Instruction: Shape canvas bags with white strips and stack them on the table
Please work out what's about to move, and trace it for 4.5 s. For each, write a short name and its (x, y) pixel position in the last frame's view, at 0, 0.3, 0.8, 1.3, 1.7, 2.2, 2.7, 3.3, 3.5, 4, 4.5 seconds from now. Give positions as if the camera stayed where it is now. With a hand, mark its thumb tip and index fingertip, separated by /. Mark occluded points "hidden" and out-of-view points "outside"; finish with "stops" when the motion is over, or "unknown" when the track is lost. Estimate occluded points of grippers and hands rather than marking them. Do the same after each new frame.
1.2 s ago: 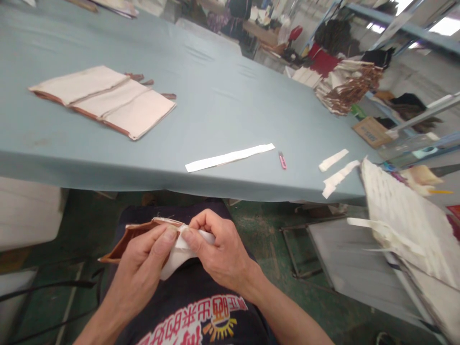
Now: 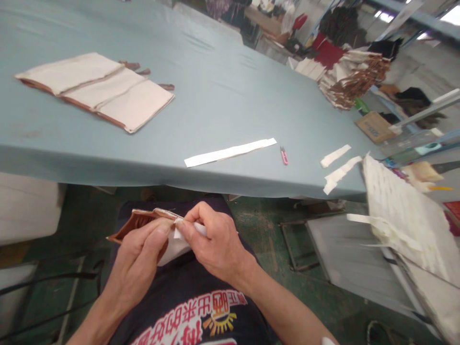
cream canvas bag with brown lining: (162, 236) (162, 232) (162, 231) (165, 234) (165, 236) (166, 236) (169, 238) (169, 234) (169, 237) (180, 234) (182, 233)
left hand: (174, 224)/(171, 249) (181, 231)/(181, 244) (178, 226)/(181, 241) (174, 230)/(183, 241) (181, 227)/(182, 244) (181, 226)/(180, 244) (177, 228)/(174, 244) (179, 223)/(178, 240) (179, 223)/(171, 240) (183, 213)/(174, 224) (191, 215)/(188, 224)
right hand: (178, 222)/(187, 230) (181, 222)/(188, 231) (177, 224)/(189, 232) (178, 226)/(189, 233) (179, 226)/(189, 232) (181, 226)/(185, 232) (175, 231)/(182, 234) (176, 226)/(183, 229) (175, 230)/(182, 229) (177, 258)/(185, 276) (241, 248)/(240, 252)

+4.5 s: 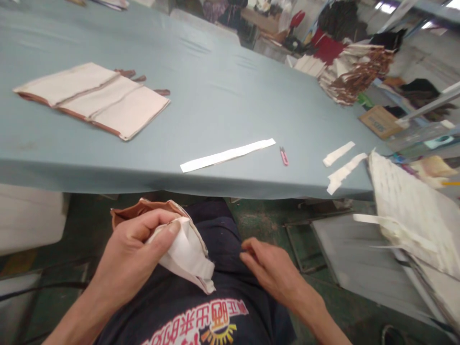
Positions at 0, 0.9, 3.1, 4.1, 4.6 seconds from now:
cream canvas bag with brown lining: (176, 243) (185, 243) (190, 256) (192, 253) (195, 253)
left hand: (184, 224)/(183, 233) (179, 234)/(178, 247) (177, 250)/(181, 233) (179, 236)/(171, 266) (184, 235)/(162, 269)
right hand: (241, 255)/(240, 258) (162, 274)/(205, 246) (188, 232)/(192, 250) (190, 243)/(206, 246) (201, 245)/(213, 249)

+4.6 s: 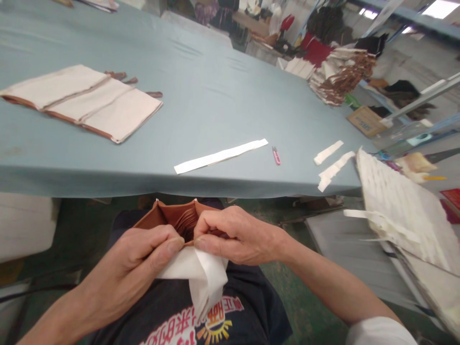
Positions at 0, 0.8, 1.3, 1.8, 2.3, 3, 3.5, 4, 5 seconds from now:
cream canvas bag with brown lining: (188, 253) (200, 248) (203, 246) (205, 244) (206, 244) (201, 245) (198, 248) (199, 249) (200, 245)
right hand: (194, 245)/(206, 248) (201, 240)/(209, 243) (202, 232)/(212, 236) (199, 230)/(208, 236) (200, 230)/(207, 236) (200, 228)/(208, 235) (200, 232)/(211, 238) (199, 236)/(210, 242) (193, 235)/(208, 236)

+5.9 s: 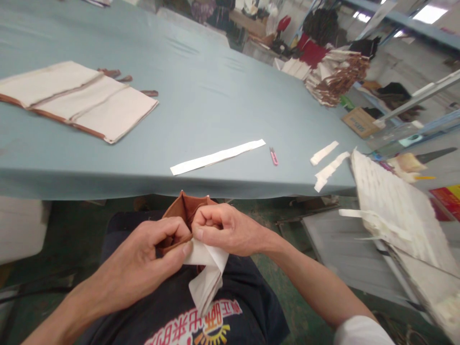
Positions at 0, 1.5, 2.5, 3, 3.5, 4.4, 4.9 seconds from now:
cream canvas bag with brown lining: (197, 249) (198, 253) (183, 256) (182, 258) (189, 258) (200, 256) (202, 256)
left hand: (186, 242)/(171, 259) (185, 241)/(182, 245) (184, 213)/(171, 234) (186, 216)/(173, 237) (191, 215)/(180, 232) (189, 212)/(188, 226) (187, 219)/(184, 239)
right hand: (183, 246)/(202, 239) (197, 245)/(205, 240) (198, 208)/(193, 215) (200, 204)/(208, 217) (208, 198)/(200, 211) (203, 215)/(198, 212) (206, 226)/(207, 227)

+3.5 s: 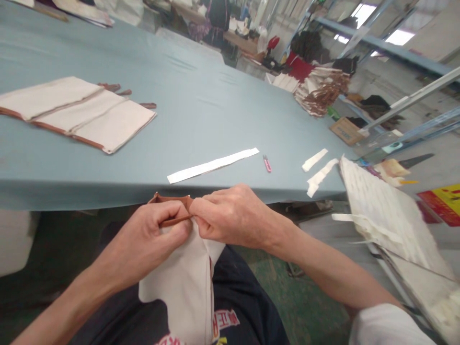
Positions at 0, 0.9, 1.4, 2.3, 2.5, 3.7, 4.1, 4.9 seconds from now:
cream canvas bag with brown lining: (185, 265) (197, 263) (199, 263) (199, 264) (199, 266) (193, 265) (197, 267) (197, 268)
left hand: (187, 222)/(177, 239) (186, 220)/(184, 234) (184, 226)/(181, 247) (185, 237)/(189, 246) (183, 247)/(189, 249) (185, 250)/(179, 269) (189, 239)/(177, 264) (190, 239)/(166, 270)
right hand: (204, 205)/(197, 218) (199, 222)/(194, 219) (202, 233)/(203, 234) (195, 238)/(196, 239) (190, 246)/(197, 245) (198, 248)/(200, 249) (194, 250)/(199, 248) (195, 250)/(212, 256)

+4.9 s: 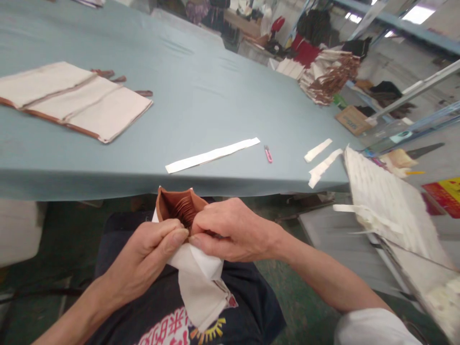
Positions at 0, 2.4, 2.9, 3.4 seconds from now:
cream canvas bag with brown lining: (194, 255) (187, 276) (191, 271) (180, 255)
right hand: (192, 237)/(209, 244) (180, 291)/(195, 284) (196, 249)/(204, 230) (198, 232)/(206, 229)

